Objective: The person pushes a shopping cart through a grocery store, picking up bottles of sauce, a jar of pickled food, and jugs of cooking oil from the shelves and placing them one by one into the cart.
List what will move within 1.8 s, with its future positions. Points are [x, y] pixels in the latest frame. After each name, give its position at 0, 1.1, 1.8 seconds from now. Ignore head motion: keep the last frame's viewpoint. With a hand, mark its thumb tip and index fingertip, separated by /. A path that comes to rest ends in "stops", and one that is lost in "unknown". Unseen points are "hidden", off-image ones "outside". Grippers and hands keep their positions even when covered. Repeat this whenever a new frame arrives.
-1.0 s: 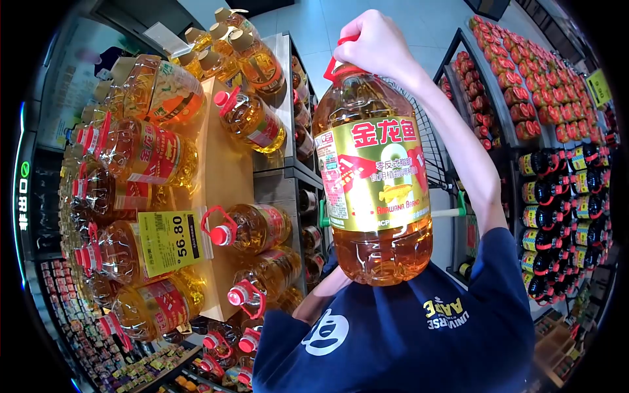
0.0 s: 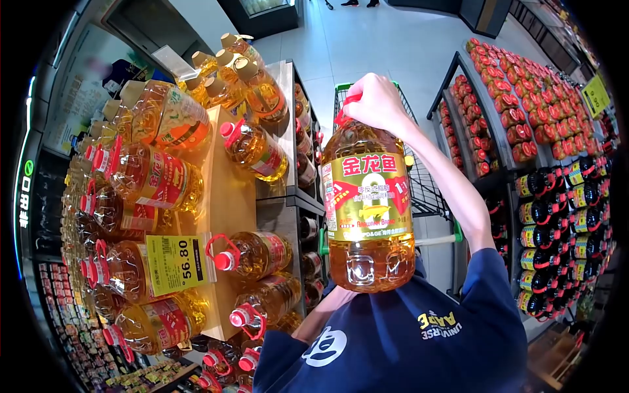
large cooking oil jug with red cap and gold label: [368, 201] [418, 183] [382, 107]
right hand: [349, 109]/[351, 104] [448, 151]/[457, 152] [387, 101]/[389, 101]

